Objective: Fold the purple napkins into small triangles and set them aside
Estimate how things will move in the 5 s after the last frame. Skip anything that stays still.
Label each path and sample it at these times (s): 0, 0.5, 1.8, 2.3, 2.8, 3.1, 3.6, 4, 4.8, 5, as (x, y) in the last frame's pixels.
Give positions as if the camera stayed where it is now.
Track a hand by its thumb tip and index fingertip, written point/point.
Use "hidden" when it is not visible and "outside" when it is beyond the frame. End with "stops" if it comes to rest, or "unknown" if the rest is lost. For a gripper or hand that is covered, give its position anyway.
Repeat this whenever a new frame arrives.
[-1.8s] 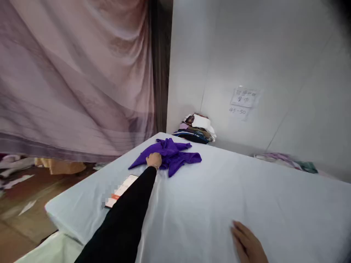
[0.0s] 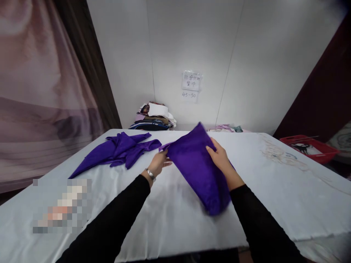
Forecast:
purple napkin: (199, 167) (199, 188) (193, 176) (180, 178) (173, 194) (167, 198) (169, 138) (163, 158) (171, 192) (174, 187)
left hand: (170, 150)/(171, 154) (161, 170)/(162, 173) (144, 146)/(148, 147) (202, 209)/(195, 180) (174, 204)/(179, 204) (155, 205)/(160, 205) (145, 115)/(148, 112) (130, 168)/(138, 166) (119, 225)/(132, 211) (120, 198)/(126, 191)
right hand: (209, 149)/(211, 140) (185, 206)/(183, 194) (235, 169)/(231, 167) (211, 187)/(208, 188) (193, 199)/(197, 179) (191, 193)/(187, 188) (211, 122)/(211, 121) (214, 180)/(207, 178) (220, 217)/(221, 218) (219, 201)/(216, 194)

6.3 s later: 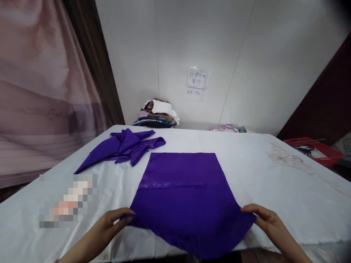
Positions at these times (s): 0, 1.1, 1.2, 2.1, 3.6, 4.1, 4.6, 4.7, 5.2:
purple napkin: (188, 199) (184, 170) stops
left hand: (134, 218)/(137, 219) (153, 154)/(154, 158) (153, 154)/(153, 158) (153, 156)/(151, 155) (152, 161)/(149, 159) (151, 163)/(150, 162) (148, 166)/(147, 163) (148, 166)/(147, 163) (150, 161)/(147, 159)
right hand: (248, 215)/(243, 212) (216, 158)/(215, 157) (216, 157)/(214, 156) (215, 157)/(214, 154) (211, 164)/(210, 159) (210, 167)/(210, 163) stops

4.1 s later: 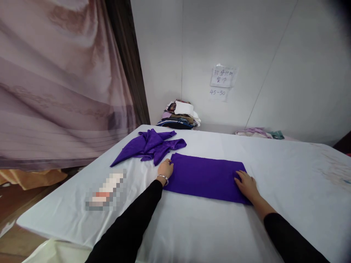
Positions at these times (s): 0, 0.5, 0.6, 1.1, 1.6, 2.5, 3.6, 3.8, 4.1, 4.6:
left hand: (172, 164)/(171, 162) (169, 166)/(169, 163) (169, 166)/(169, 163) (171, 161)/(168, 159) (171, 159)/(170, 156) (191, 182)/(186, 171) (182, 168)/(175, 162) (181, 169)/(174, 162) (190, 166)/(183, 159) (189, 166)/(182, 159)
right hand: (236, 177)/(236, 172) (236, 179)/(235, 174) (235, 180)/(234, 174) (234, 178)/(234, 173) (233, 175)/(233, 169) (221, 188)/(224, 178) (246, 199)/(240, 193) (245, 197)/(241, 189) (216, 182)/(218, 171) (199, 168)/(202, 161)

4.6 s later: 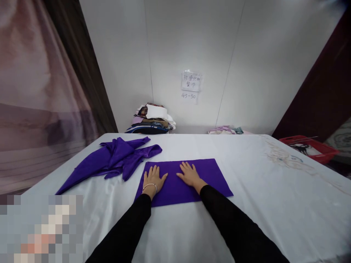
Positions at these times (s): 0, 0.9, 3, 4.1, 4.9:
left hand: (166, 173)/(158, 167) (177, 167)/(169, 162) (187, 189)/(181, 179) (173, 183)/(167, 175) (165, 169)/(157, 164)
right hand: (177, 174)/(180, 165) (210, 170)/(210, 164) (203, 186)/(205, 175) (184, 191)/(185, 179) (185, 171)/(187, 163)

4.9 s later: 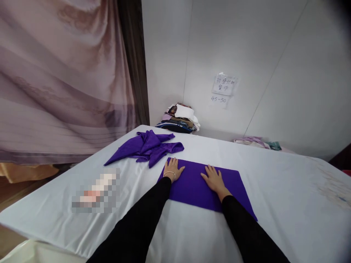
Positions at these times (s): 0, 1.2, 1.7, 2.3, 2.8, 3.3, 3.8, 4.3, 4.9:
left hand: (184, 166)/(178, 160) (159, 179)/(158, 170) (195, 190)/(195, 179) (189, 171)/(186, 164) (178, 162)/(174, 156) (170, 167)/(164, 161) (162, 182)/(158, 173) (162, 181)/(158, 174) (174, 174)/(171, 164)
right hand: (203, 174)/(206, 167) (236, 199)/(239, 190) (197, 191)/(201, 181) (209, 178)/(213, 171) (227, 175)/(231, 170) (235, 179)/(239, 173) (222, 205)/(223, 191) (200, 212)/(200, 196) (171, 192)/(179, 175)

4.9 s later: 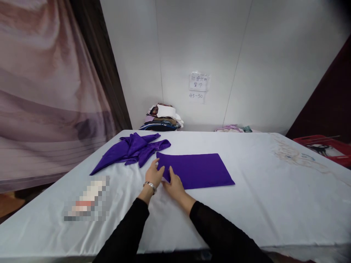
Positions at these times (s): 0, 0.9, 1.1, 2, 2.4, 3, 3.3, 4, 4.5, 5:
purple napkin: (193, 170) (206, 168) (207, 168) stops
left hand: (164, 166)/(160, 159) (198, 188)/(200, 178) (198, 187)/(201, 179) (199, 185)/(201, 179) (198, 185)/(200, 180) (199, 187)/(201, 179) (210, 197)/(207, 183) (211, 191)/(204, 177) (213, 194)/(204, 177) (212, 194)/(204, 178)
right hand: (163, 182)/(168, 167) (220, 168)/(219, 166) (226, 171)/(228, 166) (223, 164)/(224, 158) (225, 166)/(225, 159) (232, 182)/(227, 175) (224, 191)/(221, 179) (200, 177)/(197, 168) (184, 165)/(184, 157) (182, 153)/(184, 148)

